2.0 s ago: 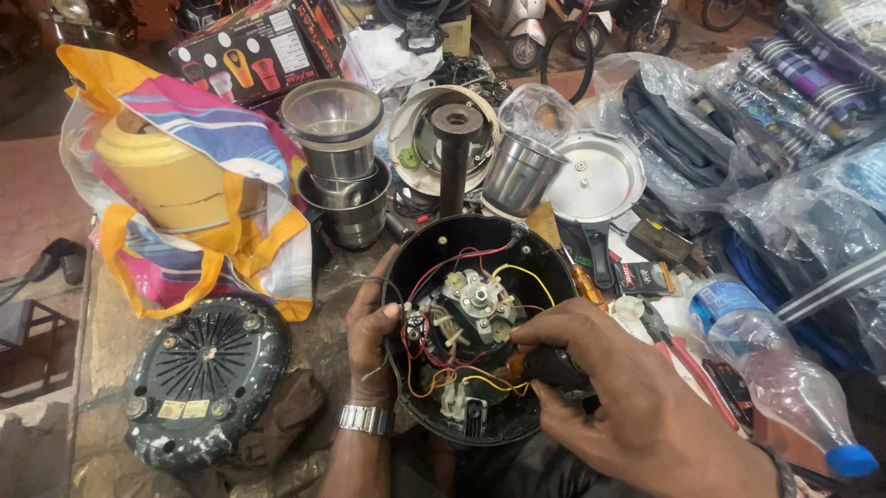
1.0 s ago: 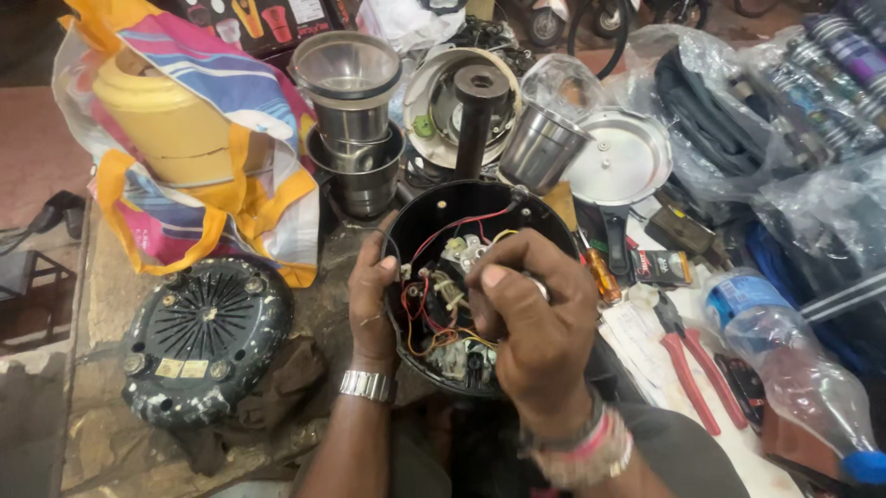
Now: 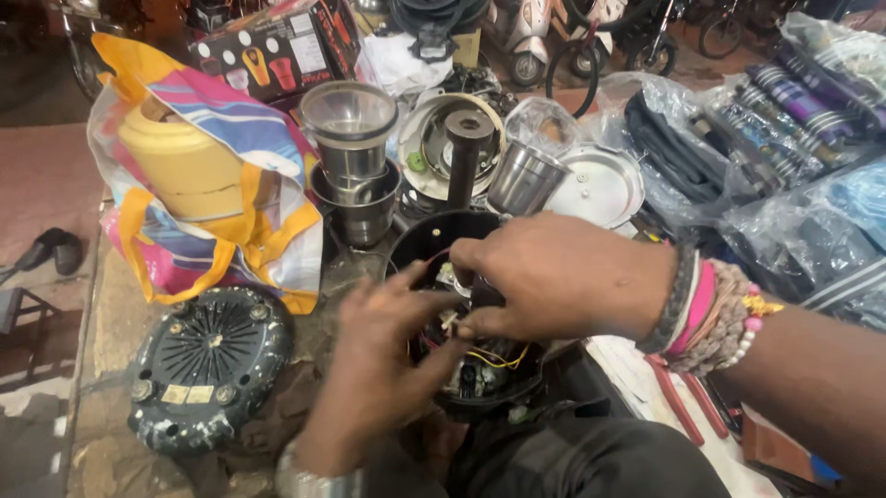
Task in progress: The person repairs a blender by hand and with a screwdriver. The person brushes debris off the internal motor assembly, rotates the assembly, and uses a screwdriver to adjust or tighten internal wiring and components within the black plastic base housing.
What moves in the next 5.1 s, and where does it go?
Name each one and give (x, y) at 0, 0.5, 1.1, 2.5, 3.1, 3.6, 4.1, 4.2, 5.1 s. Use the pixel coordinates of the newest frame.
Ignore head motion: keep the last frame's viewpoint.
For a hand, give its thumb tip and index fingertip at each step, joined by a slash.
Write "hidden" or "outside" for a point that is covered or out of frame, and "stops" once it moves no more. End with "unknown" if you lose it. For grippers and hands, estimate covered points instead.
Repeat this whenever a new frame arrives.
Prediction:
black and orange handled screwdriver: (479, 296) (485, 291) (487, 287) (477, 289) (475, 298) (473, 306) (480, 271) stops
left hand: (456, 348)/(452, 306) (477, 345)/(476, 324) (468, 351)/(471, 330) (458, 358)/(480, 336) (481, 344)/(474, 317) (495, 334)/(473, 286) (500, 332)/(466, 304) (496, 332)/(473, 297) (498, 336)/(486, 298)
right hand: (463, 336)/(462, 271) (484, 321)/(475, 272) (480, 322)/(475, 276) (463, 331)/(487, 263) (512, 308)/(502, 265) (461, 362)/(409, 307) (476, 310)/(488, 252) (496, 293)/(490, 281) (509, 298)/(528, 254)

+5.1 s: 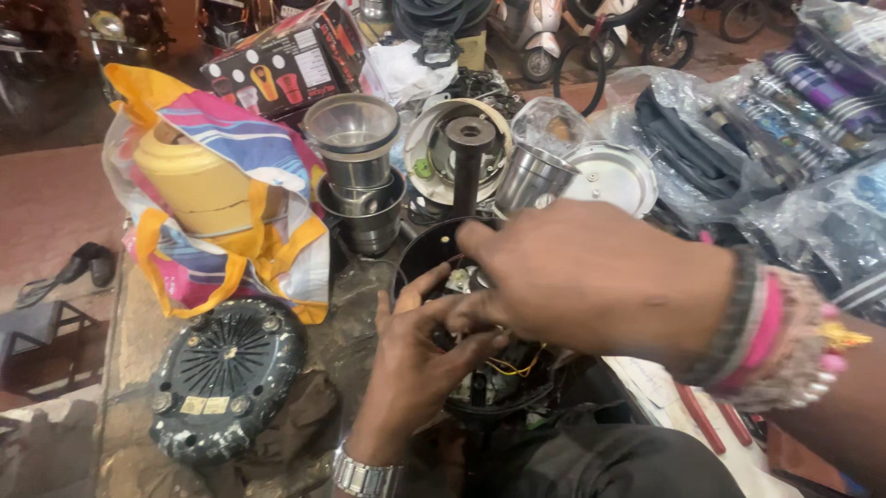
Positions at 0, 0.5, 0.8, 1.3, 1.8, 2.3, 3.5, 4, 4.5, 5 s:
black blender base housing with motor: (482, 329) (488, 326) (489, 328) (479, 323) (485, 321) (479, 325) (476, 324) (479, 329) (483, 327) (454, 304)
black and orange handled screwdriver: (478, 282) (480, 275) (478, 269) (485, 284) (492, 296) hidden hidden (490, 304) (500, 296) (595, 194)
left hand: (500, 347)/(488, 308) (507, 345)/(498, 318) (506, 346)/(494, 324) (503, 347)/(489, 329) (506, 345)/(485, 318) (503, 348)/(488, 327) (502, 340)/(491, 313) (499, 340)/(480, 323) (443, 378)/(395, 332) (374, 269)/(403, 237)
right hand: (505, 312)/(527, 264) (484, 343)/(438, 317) (491, 326)/(426, 317) (511, 290)/(536, 275) (501, 335)/(488, 290) (490, 350)/(460, 306) (499, 286)/(523, 263) (450, 346)/(406, 319) (495, 302)/(463, 233) (602, 182)/(612, 71)

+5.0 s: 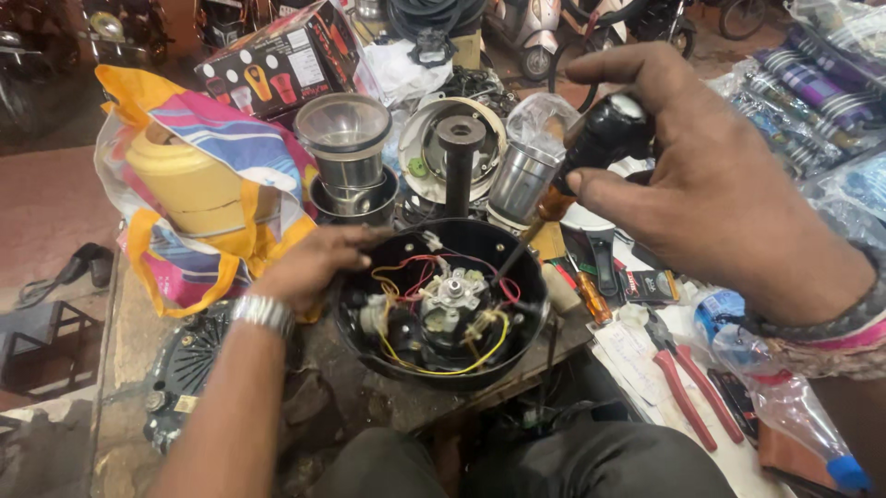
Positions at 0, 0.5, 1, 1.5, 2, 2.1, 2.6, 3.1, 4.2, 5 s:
black blender base housing with motor: (443, 302) (440, 301) (450, 301) (456, 319) (450, 317) (448, 317) (451, 317) (448, 319) (441, 305) (441, 302)
black and orange handled screwdriver: (565, 191) (553, 212) (544, 265) (616, 281) (563, 320) (562, 319) (569, 318) (568, 319) (510, 311) (530, 282)
left hand: (363, 268)/(392, 237) (413, 340)/(343, 306) (403, 336)/(345, 286) (425, 364)/(344, 306) (416, 358)/(339, 302) (412, 357)/(338, 302) (414, 359)/(339, 304) (413, 359)/(338, 302) (410, 334)/(341, 289) (412, 334)/(343, 291)
right hand: (572, 179)/(576, 70) (565, 210)/(559, 120) (546, 278)/(536, 206) (639, 289)/(663, 202) (571, 340)/(572, 274) (575, 340)/(574, 272) (570, 326)/(587, 259) (567, 338)/(574, 274) (525, 246)/(520, 265) (545, 220)/(536, 253)

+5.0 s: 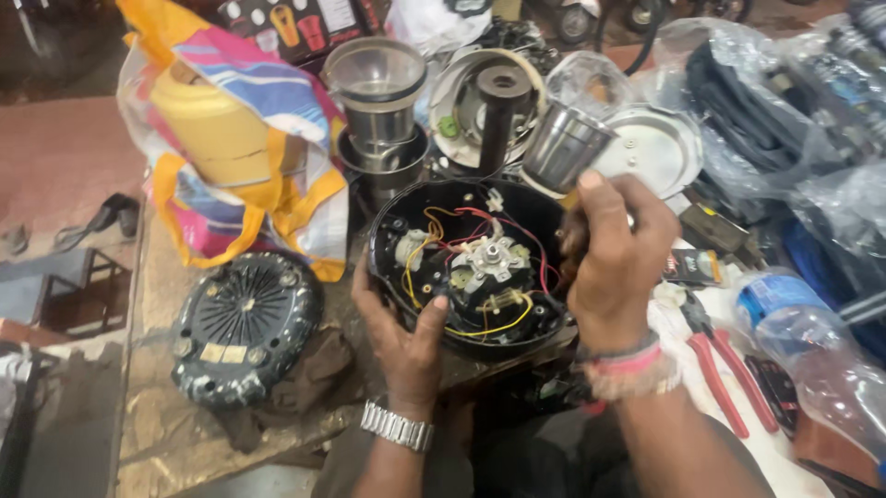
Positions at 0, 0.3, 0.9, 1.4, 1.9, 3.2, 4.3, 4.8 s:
black blender base housing with motor: (473, 267) (473, 274) (474, 268) (472, 262) (469, 272) (457, 251) (463, 248) (463, 258)
black and orange handled screwdriver: (574, 249) (564, 257) (562, 223) (551, 253) (555, 245) (553, 219) (586, 218) (592, 233)
left hand: (442, 299)/(371, 251) (443, 301)/(370, 255) (438, 299)/(368, 256) (516, 304)/(481, 241) (567, 271)/(550, 237) (529, 243)/(525, 216) (501, 332)/(502, 319) (506, 341)/(506, 328)
right hand: (598, 181)/(583, 218) (565, 199)/(557, 212) (538, 231)/(571, 204) (546, 228)/(576, 198) (536, 249)/(534, 214) (560, 246)/(552, 186) (585, 235)/(594, 178) (574, 238)/(616, 197)

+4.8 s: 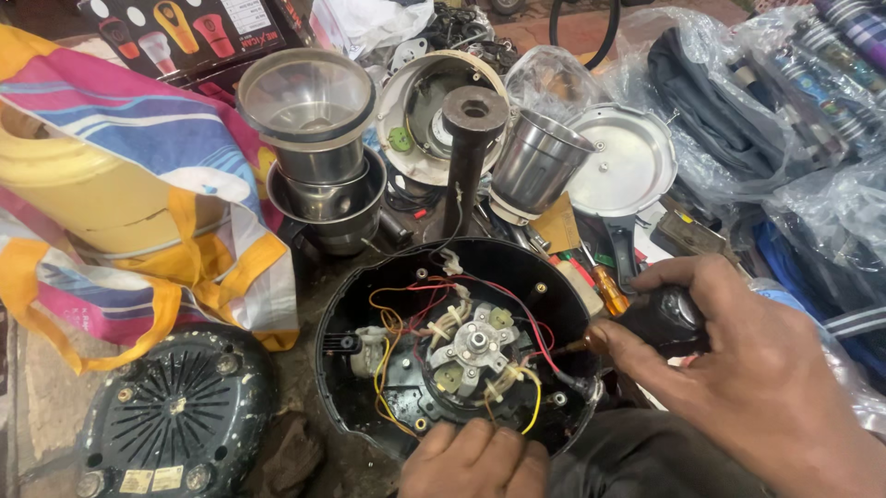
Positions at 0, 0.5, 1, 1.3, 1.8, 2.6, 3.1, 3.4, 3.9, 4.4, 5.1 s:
black blender base housing with motor: (460, 354) (460, 351) (461, 348) (462, 376) (461, 378) (457, 378) (460, 381) (463, 386) (458, 386) (466, 401) (448, 350)
black and orange handled screwdriver: (630, 329) (621, 319) (607, 309) (612, 340) (611, 313) (619, 331) (625, 344) (637, 343) (595, 359) (610, 323) (737, 278)
left hand: (528, 470)/(526, 453) (540, 452)/(537, 446) (565, 451)/(547, 398) (591, 388)/(575, 353) (598, 358)/(568, 338) (601, 367)/(576, 342) (604, 371)/(571, 335) (607, 371)/(576, 347) (606, 376)/(584, 345) (595, 388)/(570, 316) (332, 329)/(333, 295)
right hand: (607, 338)/(656, 279) (591, 327)/(639, 274) (595, 343)/(629, 263) (619, 412)/(589, 364) (581, 346)/(603, 274) (595, 315)/(618, 272) (619, 399)/(581, 356) (643, 391)/(592, 342) (612, 352)/(633, 295) (620, 355)/(586, 289) (723, 287)/(786, 171)

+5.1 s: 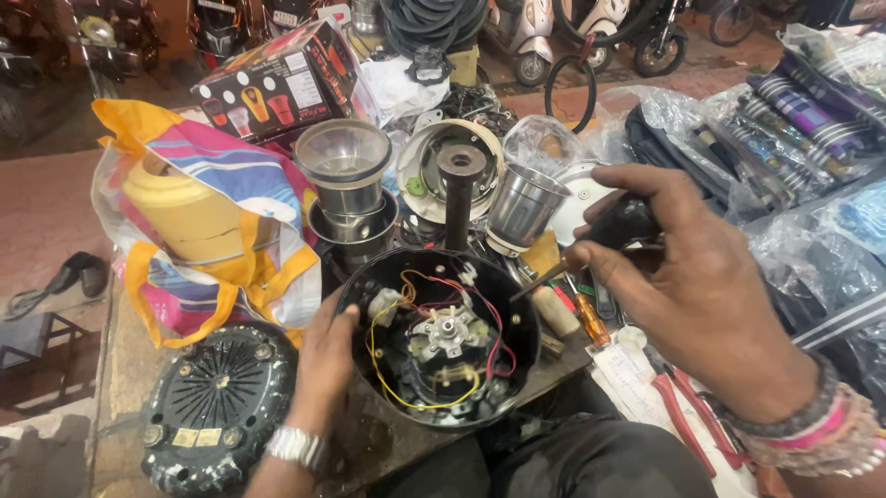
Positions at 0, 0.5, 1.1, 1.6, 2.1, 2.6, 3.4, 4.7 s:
black and orange handled screwdriver: (587, 249) (512, 264) (510, 261) (498, 261) (483, 255) (491, 276) (476, 267) (487, 249)
right hand: (581, 255)/(605, 188) (500, 282)/(501, 228) (492, 275)/(502, 224) (475, 273)/(490, 220) (459, 216)/(464, 244) (483, 253)/(509, 231) (472, 260)/(466, 237) (498, 203)/(491, 224)

